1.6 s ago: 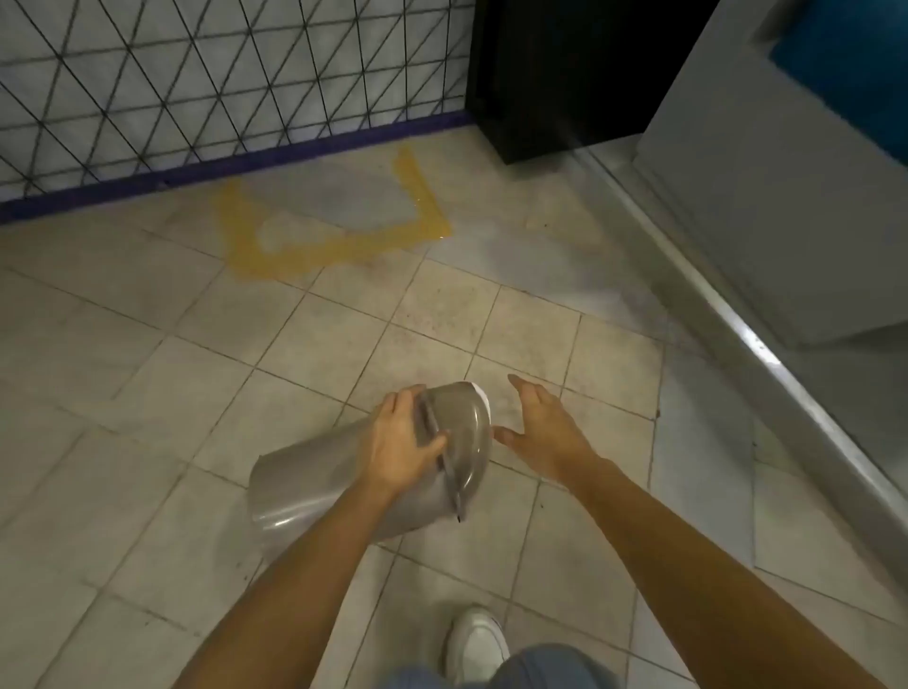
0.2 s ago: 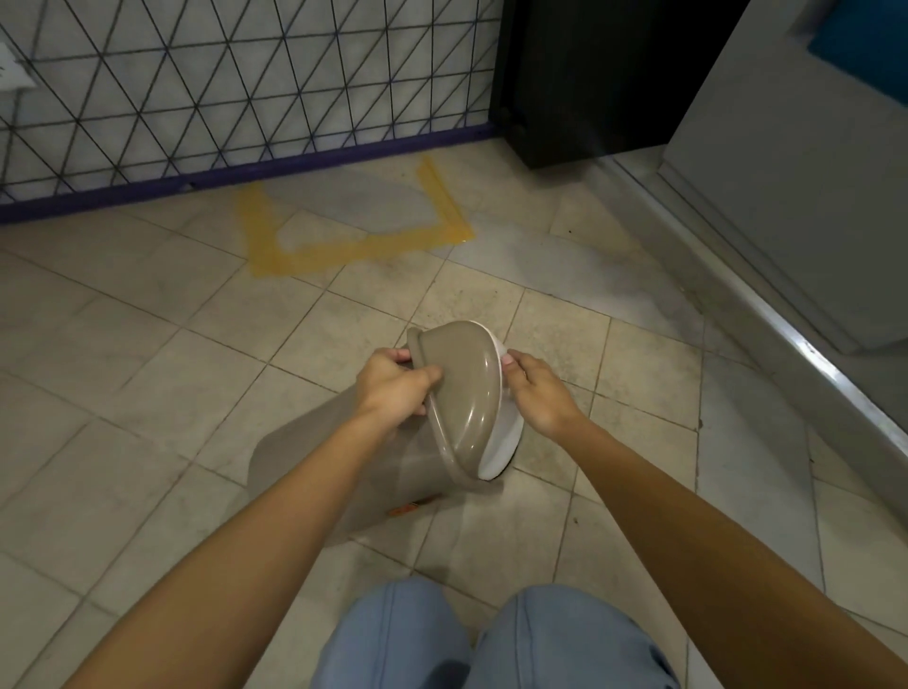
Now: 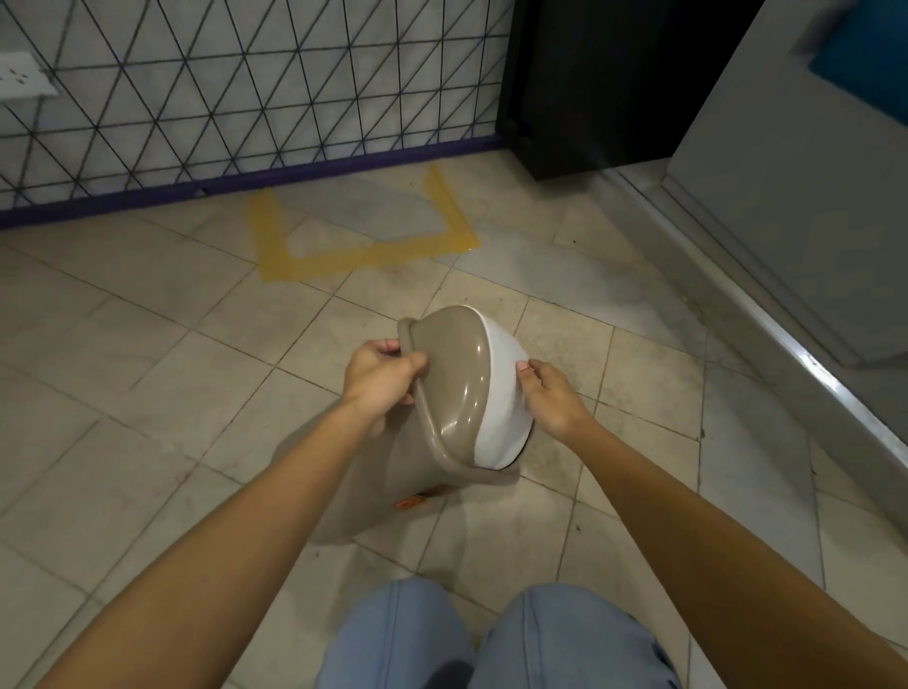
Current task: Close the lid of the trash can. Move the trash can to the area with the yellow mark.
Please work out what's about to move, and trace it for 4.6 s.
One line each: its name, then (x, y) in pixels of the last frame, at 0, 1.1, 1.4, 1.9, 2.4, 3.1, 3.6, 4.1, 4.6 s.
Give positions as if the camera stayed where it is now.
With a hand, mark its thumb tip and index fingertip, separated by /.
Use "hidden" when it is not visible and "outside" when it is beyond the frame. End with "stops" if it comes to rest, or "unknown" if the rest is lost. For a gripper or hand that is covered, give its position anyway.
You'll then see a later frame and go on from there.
beige trash can with white swing lid: (416, 419) (413, 392) (415, 394) (408, 396) (406, 396) (399, 361) (391, 307) (386, 265) (374, 237)
left hand: (423, 360)/(414, 347) (325, 349)/(335, 353) (325, 382)/(333, 360) (317, 388)/(316, 366) (321, 406)/(303, 367) (384, 424)/(316, 335) (381, 368)/(318, 295) (380, 327)/(314, 254) (365, 290)/(305, 221)
right hand: (519, 359)/(525, 359) (467, 412)/(503, 372) (466, 423)/(507, 375) (457, 443)/(499, 383) (453, 473)/(489, 340) (440, 429)/(478, 307) (432, 370)/(462, 258) (426, 322)/(453, 217) (414, 280)/(440, 195)

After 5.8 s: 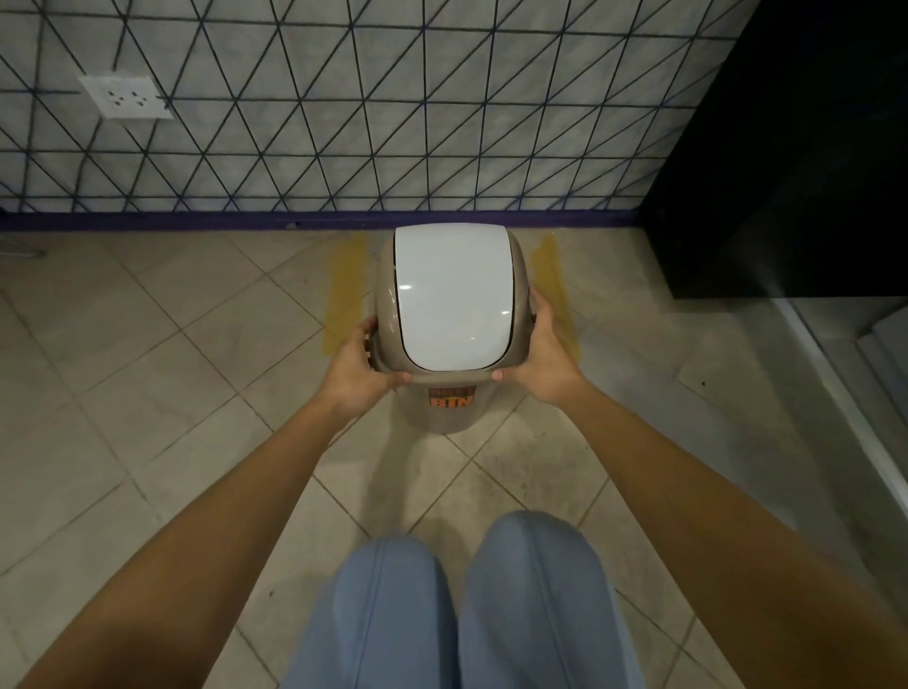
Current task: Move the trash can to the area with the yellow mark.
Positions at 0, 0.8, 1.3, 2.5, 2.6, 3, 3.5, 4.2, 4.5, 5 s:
beige trash can with white swing lid: (451, 322) (443, 299) (442, 279) (451, 211) (453, 205) (459, 184) (459, 167) (459, 155) stops
left hand: (414, 377)/(377, 316) (404, 352)/(373, 293) (399, 329)/(374, 273) (416, 254)/(395, 211) (419, 248)/(398, 206) (437, 223)/(395, 171) (433, 206)/(403, 143) (435, 187)/(405, 130) (437, 187)/(404, 133) (441, 189)/(411, 152)
right hand: (479, 372)/(527, 283) (474, 353)/(515, 260) (469, 334)/(510, 248) (486, 261)/(513, 202) (489, 254)/(512, 197) (492, 233)/(521, 168) (487, 210)/(517, 148) (484, 191)/(515, 132) (482, 190)/(520, 140) (485, 194)/(514, 158)

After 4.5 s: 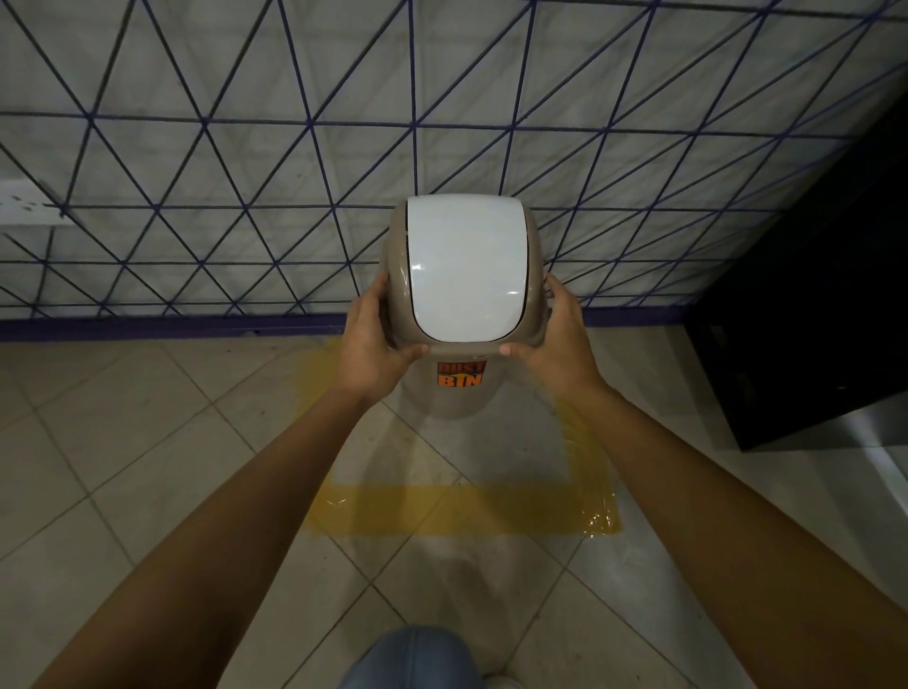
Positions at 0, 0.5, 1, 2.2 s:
left hand: (431, 348)/(385, 271) (436, 349)/(395, 289) (436, 350)/(396, 261) (422, 350)/(399, 276)
right hand: (495, 349)/(547, 275) (500, 352)/(538, 293) (498, 352)/(544, 279) (481, 349)/(531, 263)

